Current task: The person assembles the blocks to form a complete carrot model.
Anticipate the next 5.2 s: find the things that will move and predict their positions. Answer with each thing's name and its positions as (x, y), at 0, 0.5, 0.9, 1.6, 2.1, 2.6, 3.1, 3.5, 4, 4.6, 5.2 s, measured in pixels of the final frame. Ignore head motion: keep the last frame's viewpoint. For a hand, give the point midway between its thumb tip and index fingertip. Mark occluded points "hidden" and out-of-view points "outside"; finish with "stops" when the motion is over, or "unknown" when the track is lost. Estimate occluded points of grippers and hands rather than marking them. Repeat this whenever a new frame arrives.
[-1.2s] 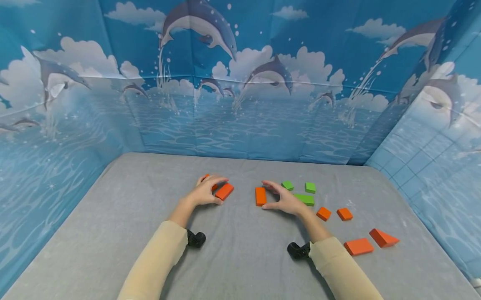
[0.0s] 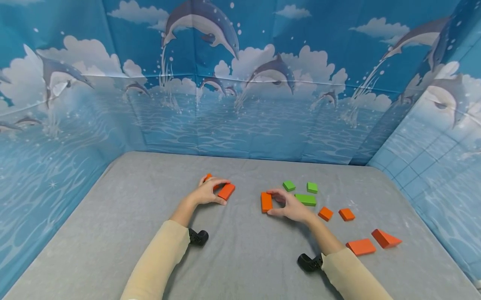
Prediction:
coral-orange rectangular block: (226, 192) (226, 191) (226, 192) (245, 196) (257, 206) stops
orange rectangular block: (210, 178) (210, 178) (210, 178) (210, 178) (210, 178) (210, 178) (210, 178) (210, 178) (210, 178) (212, 181) (227, 180)
left hand: (236, 193) (236, 192) (236, 192) (254, 197) (267, 207) (268, 207) (268, 207) (255, 190) (219, 179) (218, 181) (234, 181)

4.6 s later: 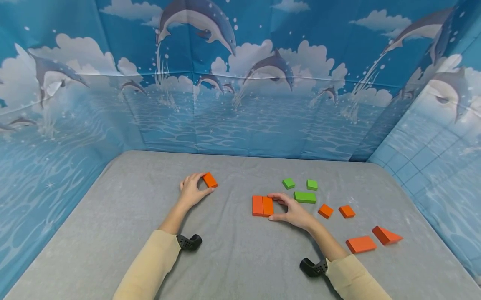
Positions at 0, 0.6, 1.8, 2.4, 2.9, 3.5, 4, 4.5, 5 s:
orange rectangular block: (210, 180) (225, 179) (248, 205) stops
small orange square block: (325, 211) (325, 211) (325, 211) (325, 211) (325, 211) (325, 211) (325, 211) (326, 211) (314, 206)
left hand: (217, 180) (233, 180) (255, 205) (255, 206) (254, 201) unknown

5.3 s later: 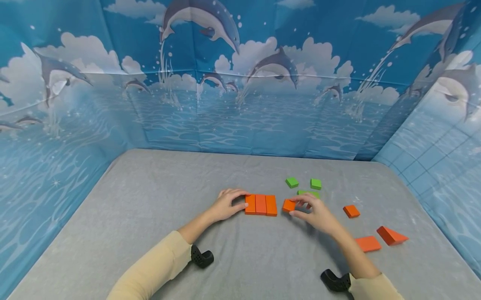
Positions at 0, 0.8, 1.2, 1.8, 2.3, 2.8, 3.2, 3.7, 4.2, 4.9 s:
small orange square block: (289, 206) (257, 218) stops
right hand: (297, 207) (264, 218) (263, 219) (263, 220) (264, 221) (265, 221) (266, 215) (311, 197) (353, 203) (359, 212)

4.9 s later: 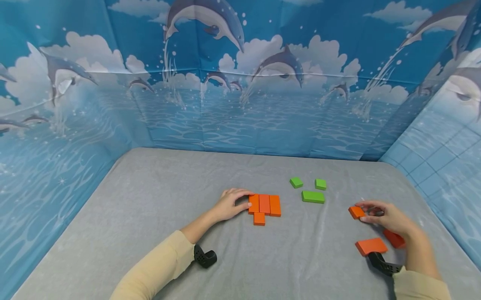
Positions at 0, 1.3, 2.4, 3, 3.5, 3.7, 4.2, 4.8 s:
small orange square block: (357, 212) (281, 216) (271, 220) stops
right hand: (364, 213) (289, 219) (280, 223) (280, 223) (280, 223) (280, 222) (318, 216) (373, 235)

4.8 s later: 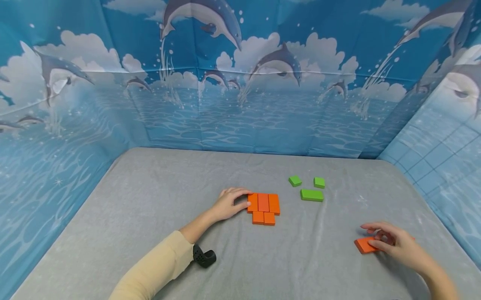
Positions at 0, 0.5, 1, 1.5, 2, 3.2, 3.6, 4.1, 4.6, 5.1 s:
coral-orange rectangular block: (368, 245) (368, 245) (370, 244) (330, 230) (286, 223) (266, 231) stops
right hand: (372, 233) (381, 240) (381, 244) (344, 232) (300, 225) (278, 235) (277, 236) (277, 235) (277, 234) (308, 216)

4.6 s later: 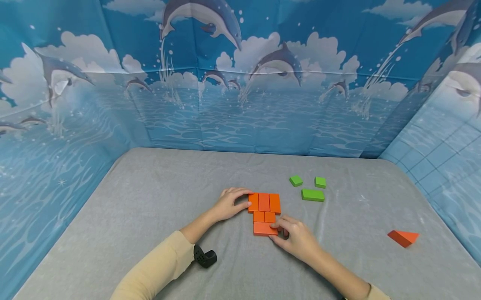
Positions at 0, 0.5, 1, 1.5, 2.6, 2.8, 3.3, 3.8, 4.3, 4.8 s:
orange triangular block: (404, 238) (404, 238) (403, 238) (403, 238) (353, 214) (327, 212) (278, 230) (266, 240) (265, 239) (264, 237)
right hand: (277, 234) (308, 217) (386, 219) (410, 237) (361, 216) (335, 215) (286, 232) (272, 243) (271, 242) (271, 240)

